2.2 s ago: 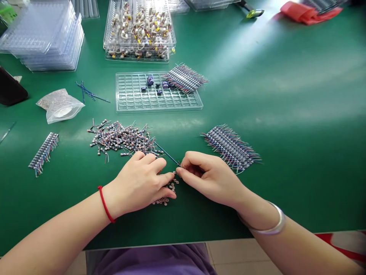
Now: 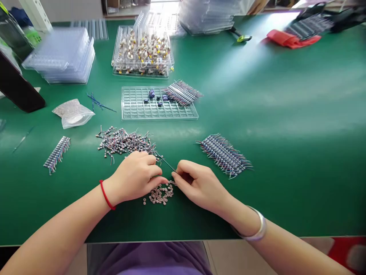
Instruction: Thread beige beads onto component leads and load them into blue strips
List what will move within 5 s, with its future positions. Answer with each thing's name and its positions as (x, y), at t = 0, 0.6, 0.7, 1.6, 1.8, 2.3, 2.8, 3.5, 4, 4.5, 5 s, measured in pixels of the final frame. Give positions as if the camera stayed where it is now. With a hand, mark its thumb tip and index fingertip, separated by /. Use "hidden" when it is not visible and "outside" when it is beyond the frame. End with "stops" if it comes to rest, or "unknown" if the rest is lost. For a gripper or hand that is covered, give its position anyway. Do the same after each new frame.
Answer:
thin blue strip: (168, 163) (165, 165) (166, 158) (169, 160) (171, 159) (196, 146) (218, 129) (168, 168) (170, 170) (172, 171) (168, 173)
clear plastic bag of beige beads: (73, 113) (73, 113) (73, 113) (72, 115) (66, 102) (195, 68) (192, 75) stops
left hand: (168, 182)/(158, 178) (167, 177)/(169, 179) (161, 169)/(163, 169) (78, 129)/(69, 113) (58, 102)/(63, 104) (215, 25)/(212, 30) (192, 74)/(195, 63) (169, 212)/(167, 206) (167, 215)/(161, 213) (170, 216)/(162, 214) (171, 215)/(162, 215)
right hand: (174, 173)/(188, 184) (177, 179)/(177, 177) (180, 176)/(178, 174) (182, 170)/(180, 173) (184, 167)/(184, 173) (216, 160)/(215, 166) (231, 146)/(219, 151) (179, 179)/(187, 186) (182, 180)/(187, 188) (183, 181)/(190, 189) (182, 183)/(189, 190)

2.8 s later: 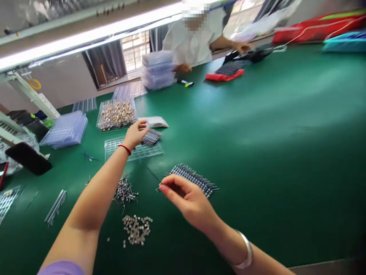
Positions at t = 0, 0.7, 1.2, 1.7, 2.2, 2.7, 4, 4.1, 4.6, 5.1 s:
thin blue strip: (154, 176) (145, 209) (147, 211) (148, 211) (146, 213) (149, 208) (148, 214) (148, 214) (145, 230) (139, 230)
left hand: (148, 132)/(149, 125) (144, 255)/(145, 249) (145, 260)/(141, 258) (145, 260)/(141, 259) (145, 259)/(140, 260) (144, 259)/(140, 261) (146, 262)/(141, 267) (146, 262)/(142, 266) (143, 238)/(147, 239) (140, 235)/(144, 238)
right hand: (160, 188)/(162, 192) (153, 219)/(161, 226) (156, 220)/(161, 227) (156, 220)/(162, 228) (156, 223)/(163, 230) (157, 221)/(165, 230) (155, 224)/(163, 236) (155, 225)/(163, 237) (148, 232)/(148, 237) (147, 239)/(149, 237)

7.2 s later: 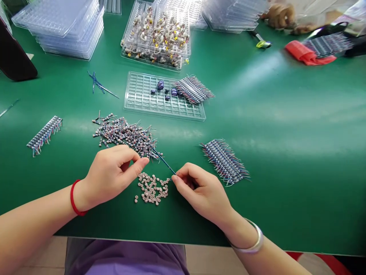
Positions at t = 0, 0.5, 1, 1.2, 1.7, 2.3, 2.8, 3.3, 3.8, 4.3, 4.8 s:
thin blue strip: (165, 163) (165, 164) (166, 164) (165, 166) (162, 168) (146, 169) (146, 168) (146, 168) (88, 90) hidden hidden
bunch of thin blue strips: (100, 85) (100, 85) (100, 85) (100, 85) (100, 85) (100, 85) (100, 85) (100, 85) (100, 85) (83, 89) (86, 91)
left hand: (145, 161)/(135, 172) (146, 162)/(136, 173) (147, 163)/(136, 174) (147, 163)/(137, 175) (147, 163)/(138, 174) (153, 190)/(152, 189) (147, 181)/(137, 187) (141, 176)/(136, 183) (119, 151)/(124, 145) unknown
right hand: (174, 177)/(179, 185) (173, 177)/(178, 186) (172, 176)/(179, 186) (172, 178)/(178, 188) (169, 180)/(178, 190) (157, 181)/(160, 187) (149, 183)/(152, 181) (154, 188)/(149, 181) (92, 83)/(96, 84) (85, 91)/(87, 87) (86, 94)/(89, 91)

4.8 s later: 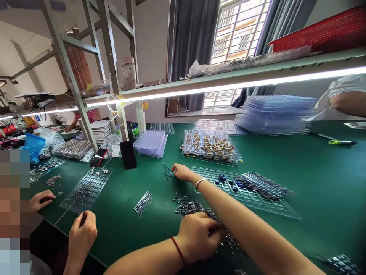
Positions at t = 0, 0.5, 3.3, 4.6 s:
bunch of thin blue strips: (168, 170) (169, 170) (168, 167) (165, 160)
left hand: (224, 234)/(225, 231) (222, 230)/(228, 234) (90, 211)/(91, 232) (169, 161)/(165, 158)
right hand: (170, 173)/(170, 171) (170, 172)/(172, 171) (166, 171)/(169, 168) (161, 165)/(162, 162)

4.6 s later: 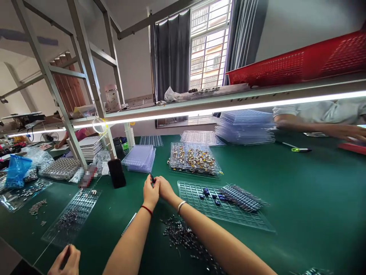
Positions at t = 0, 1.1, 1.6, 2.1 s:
right hand: (151, 184)/(151, 181) (139, 119)/(137, 120) (140, 99)/(141, 96) (136, 100)/(138, 97)

